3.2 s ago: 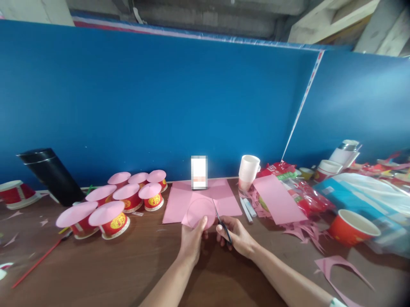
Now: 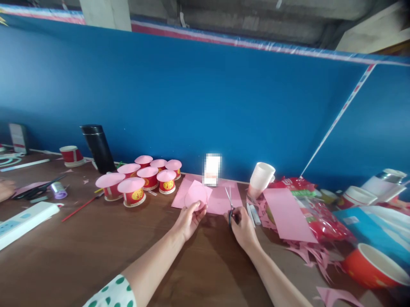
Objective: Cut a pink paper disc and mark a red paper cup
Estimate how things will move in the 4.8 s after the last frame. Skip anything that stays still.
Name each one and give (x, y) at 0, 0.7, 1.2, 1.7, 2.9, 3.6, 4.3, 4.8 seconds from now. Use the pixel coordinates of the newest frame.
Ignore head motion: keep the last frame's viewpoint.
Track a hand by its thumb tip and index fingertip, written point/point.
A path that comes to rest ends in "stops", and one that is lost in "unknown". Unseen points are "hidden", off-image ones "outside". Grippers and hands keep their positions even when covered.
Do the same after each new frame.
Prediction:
black-handled scissors: (231, 208) (231, 209) (229, 209) (229, 208) (229, 208) (222, 217) (218, 224) (218, 225)
right hand: (227, 214)/(233, 216) (230, 215)/(233, 208) (228, 216)/(228, 208) (228, 217)/(228, 208) (228, 216)/(228, 209) (218, 223)/(219, 215) (216, 229)/(216, 226) (215, 229)/(215, 228)

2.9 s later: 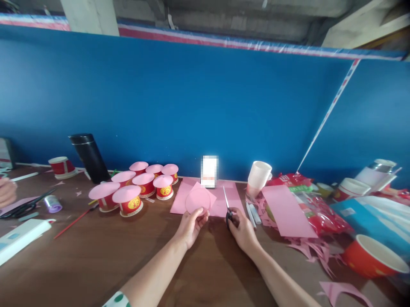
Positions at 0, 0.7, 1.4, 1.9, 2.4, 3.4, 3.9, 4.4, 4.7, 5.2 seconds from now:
pink paper disc: (199, 200) (196, 198) (192, 199) (191, 201) (194, 201) (206, 204) stops
black-handled scissors: (228, 210) (222, 220) (218, 227) (218, 229) (217, 226) (224, 219) stops
left hand: (204, 208)/(205, 210) (202, 205)/(200, 209) (200, 203)/(199, 208) (198, 203)/(198, 206) (204, 206)/(202, 207) (212, 213)/(211, 214) stops
right hand: (227, 218)/(227, 210) (218, 226)/(218, 218) (216, 233)/(216, 230) (215, 233)/(215, 232) (216, 232)/(216, 230) (220, 224)/(219, 219) stops

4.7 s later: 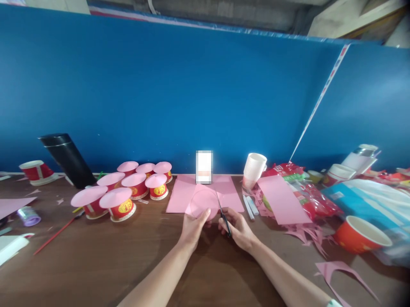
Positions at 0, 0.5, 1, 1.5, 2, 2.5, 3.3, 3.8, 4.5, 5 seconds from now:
pink paper disc: (204, 202) (204, 202) (204, 202) (204, 201) (203, 202) (202, 202) (199, 198) (201, 198) (203, 196) (202, 194)
left hand: (210, 209)/(210, 213) (210, 209)/(210, 210) (210, 209)/(211, 213) (210, 209)/(210, 212) (210, 209)/(210, 214) (210, 207)/(210, 209) (207, 206)/(205, 206) stops

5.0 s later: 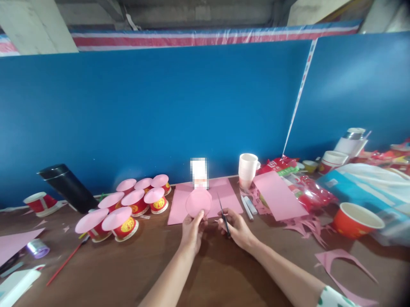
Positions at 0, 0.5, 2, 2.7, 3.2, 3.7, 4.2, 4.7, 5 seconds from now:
black-handled scissors: (224, 217) (224, 218) (222, 219) (221, 219) (221, 220) (221, 219) (222, 219) (230, 210) (226, 212)
left hand: (204, 211)/(203, 213) (205, 211)/(205, 211) (209, 213)/(211, 215) (209, 213)/(212, 215) (209, 213)/(212, 215) (210, 215)/(213, 216) (208, 212)/(210, 215) (203, 211)/(203, 212) (203, 211)/(203, 211)
right hand: (219, 220)/(220, 217) (219, 221)/(219, 214) (216, 224)/(214, 219) (215, 225)/(213, 219) (215, 224)/(213, 219) (215, 226)/(214, 219) (216, 224)/(215, 218) (223, 212)/(228, 206) (221, 216)/(224, 211)

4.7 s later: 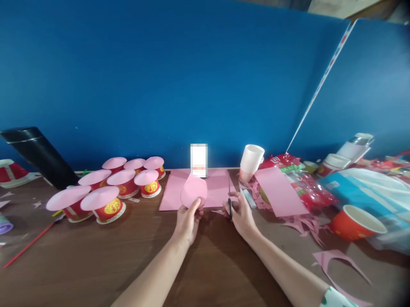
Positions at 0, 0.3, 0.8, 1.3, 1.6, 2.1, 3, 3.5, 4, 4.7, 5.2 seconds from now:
pink paper disc: (194, 192) (193, 191) (198, 194) (190, 193) (192, 192) (185, 192) (185, 192) (186, 191) (186, 192) (192, 192) (198, 195)
black-handled scissors: (229, 200) (225, 202) (205, 215) (202, 213) (201, 214) (196, 215) (196, 215) (196, 215) (196, 215) (201, 217) (210, 212)
left hand: (201, 199)/(200, 200) (201, 199)/(200, 199) (206, 203)/(208, 208) (201, 200)/(201, 209) (201, 200)/(201, 210) (194, 198)/(196, 203) (194, 199)/(195, 202) (194, 199)/(194, 202) (195, 199)/(194, 200) (199, 199)/(200, 207) (204, 203)/(208, 210)
right hand: (223, 202)/(228, 196) (221, 206)/(223, 202) (203, 226)/(203, 211) (207, 222)/(201, 214) (204, 227)/(197, 218) (221, 194)/(220, 196) (225, 215)/(223, 215) (245, 193)/(243, 193) unknown

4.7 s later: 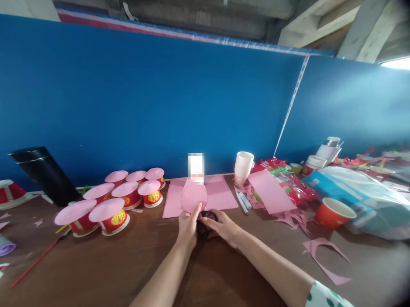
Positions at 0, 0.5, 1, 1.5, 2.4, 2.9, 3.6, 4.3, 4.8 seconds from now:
black-handled scissors: (203, 219) (211, 213) (220, 199) (220, 204) (220, 211) stops
right hand: (204, 215)/(203, 216) (213, 210)/(210, 206) (226, 201)/(219, 197) (219, 211)/(216, 202) (215, 214)/(213, 206) (216, 213)/(213, 205) (217, 209)/(213, 207) (218, 211)/(214, 206) (213, 215)/(210, 208)

